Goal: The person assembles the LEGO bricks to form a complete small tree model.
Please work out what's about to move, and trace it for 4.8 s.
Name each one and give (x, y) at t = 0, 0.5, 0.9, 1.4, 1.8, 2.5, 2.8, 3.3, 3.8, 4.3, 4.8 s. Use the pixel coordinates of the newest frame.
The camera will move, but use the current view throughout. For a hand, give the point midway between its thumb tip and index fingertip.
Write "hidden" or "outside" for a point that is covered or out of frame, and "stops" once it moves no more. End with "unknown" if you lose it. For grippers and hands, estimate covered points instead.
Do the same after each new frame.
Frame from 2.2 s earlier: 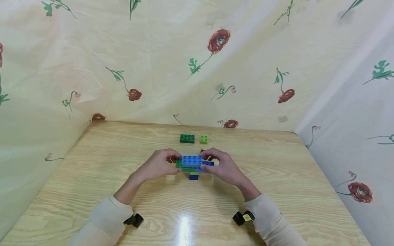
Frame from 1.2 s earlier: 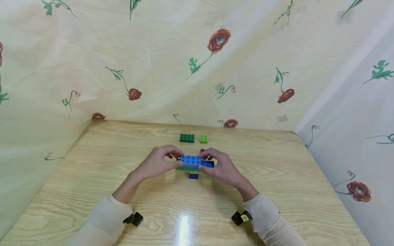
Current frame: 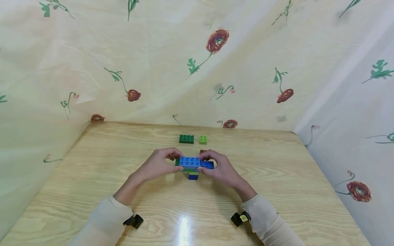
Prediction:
blue 2x4 LEGO brick: (190, 163) (189, 163) (185, 162) (182, 162) (182, 163) (182, 163) (182, 163) (183, 163) (185, 163) stops
orange-brown 2x2 LEGO brick: (203, 152) (203, 152) (203, 152) (203, 152) (203, 152) (204, 153) (208, 152) (207, 154) (201, 161) stops
right hand: (203, 164) (204, 163) (211, 156) (215, 148) (213, 151) (213, 153) (216, 152) (216, 154) (210, 161) stops

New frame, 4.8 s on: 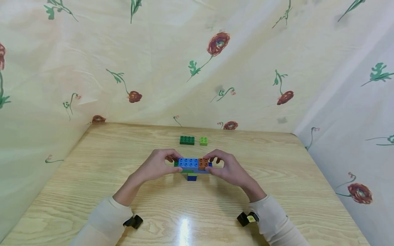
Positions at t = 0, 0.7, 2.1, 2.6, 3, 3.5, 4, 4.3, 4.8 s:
blue and green LEGO tree assembly: (192, 172) (192, 172) (195, 172) (200, 172) stops
blue 2x4 LEGO brick: (188, 164) (189, 164) (191, 164) (197, 164) stops
orange-brown 2x2 LEGO brick: (204, 163) (204, 164) (206, 164) (212, 164) stops
left hand: (189, 166) (189, 166) (192, 165) (197, 164) (194, 157) (195, 139) (193, 132) (192, 134) (190, 139)
right hand: (210, 164) (210, 165) (213, 164) (219, 164) stops

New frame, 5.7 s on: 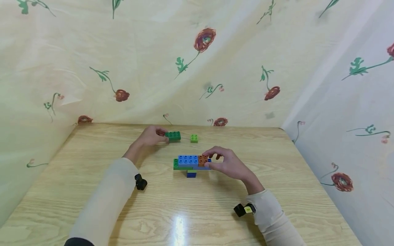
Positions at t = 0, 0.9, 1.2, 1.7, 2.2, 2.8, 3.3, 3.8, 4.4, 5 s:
dark green 2x4 LEGO brick: (173, 137) (182, 141) (187, 148) (191, 157) stops
left hand: (175, 136) (183, 142) (187, 149) (191, 158) stops

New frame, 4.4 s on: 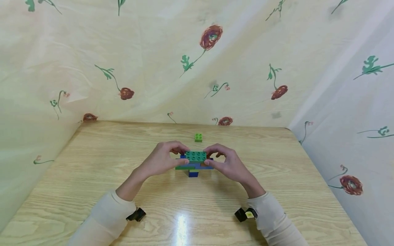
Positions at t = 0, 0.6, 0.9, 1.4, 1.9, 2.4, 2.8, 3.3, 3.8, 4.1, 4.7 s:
blue and green LEGO tree assembly: (194, 168) (194, 168) (193, 168) (193, 168) (193, 169) (194, 168) (194, 168) (192, 168) (182, 169) stops
blue 2x4 LEGO brick: (191, 165) (191, 165) (192, 164) (191, 165) (192, 165) (192, 165) (192, 165) (190, 165) (179, 166) stops
orange-brown 2x2 LEGO brick: (208, 158) (208, 158) (208, 158) (207, 157) (208, 158) (207, 158) (207, 158) (205, 161) (195, 162) stops
dark green 2x4 LEGO brick: (196, 156) (195, 157) (195, 156) (196, 157) (195, 157) (195, 157) (196, 157) (194, 158) (183, 158) stops
left hand: (196, 157) (195, 157) (195, 157) (195, 157) (195, 158) (195, 158) (195, 158) (193, 159) (182, 159) stops
right hand: (211, 157) (210, 157) (210, 157) (210, 157) (210, 158) (210, 158) (211, 158) (216, 141) (210, 136) (208, 136) (206, 137)

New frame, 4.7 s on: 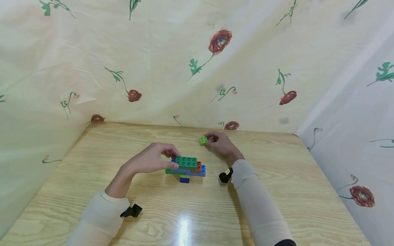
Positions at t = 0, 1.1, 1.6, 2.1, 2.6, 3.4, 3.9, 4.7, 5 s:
blue and green LEGO tree assembly: (185, 173) (195, 170) (199, 168) stops
blue 2x4 LEGO brick: (183, 170) (193, 167) (196, 166) stops
orange-brown 2x2 LEGO brick: (198, 167) (208, 165) (212, 163) (210, 166) (209, 165) hidden hidden hidden hidden
dark green 2x4 LEGO brick: (187, 163) (196, 160) (200, 158) stops
lime green 2x2 LEGO brick: (203, 141) (206, 139) (209, 141) (205, 152) stops
left hand: (185, 162) (197, 161) (199, 159) (200, 159) (200, 158) (206, 155) (206, 155) (206, 156) (206, 152)
right hand: (212, 141) (214, 139) (217, 142) (214, 152) (211, 155) (211, 156) (210, 156) (211, 157) (211, 154)

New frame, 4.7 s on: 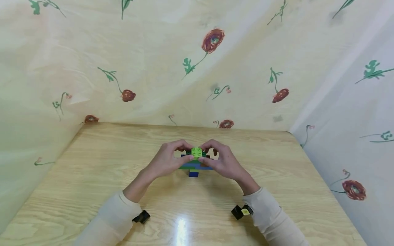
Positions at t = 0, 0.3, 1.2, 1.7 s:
blue and green LEGO tree assembly: (195, 167) (194, 166) (196, 157) (195, 159)
blue 2x4 LEGO brick: (192, 165) (192, 163) (194, 152) (193, 154)
dark green 2x4 LEGO brick: (196, 161) (195, 159) (197, 147) (195, 147)
lime green 2x2 LEGO brick: (196, 152) (196, 150) (197, 140) (195, 142)
left hand: (201, 155) (200, 151) (199, 143) (198, 145)
right hand: (206, 156) (205, 152) (208, 144) (206, 145)

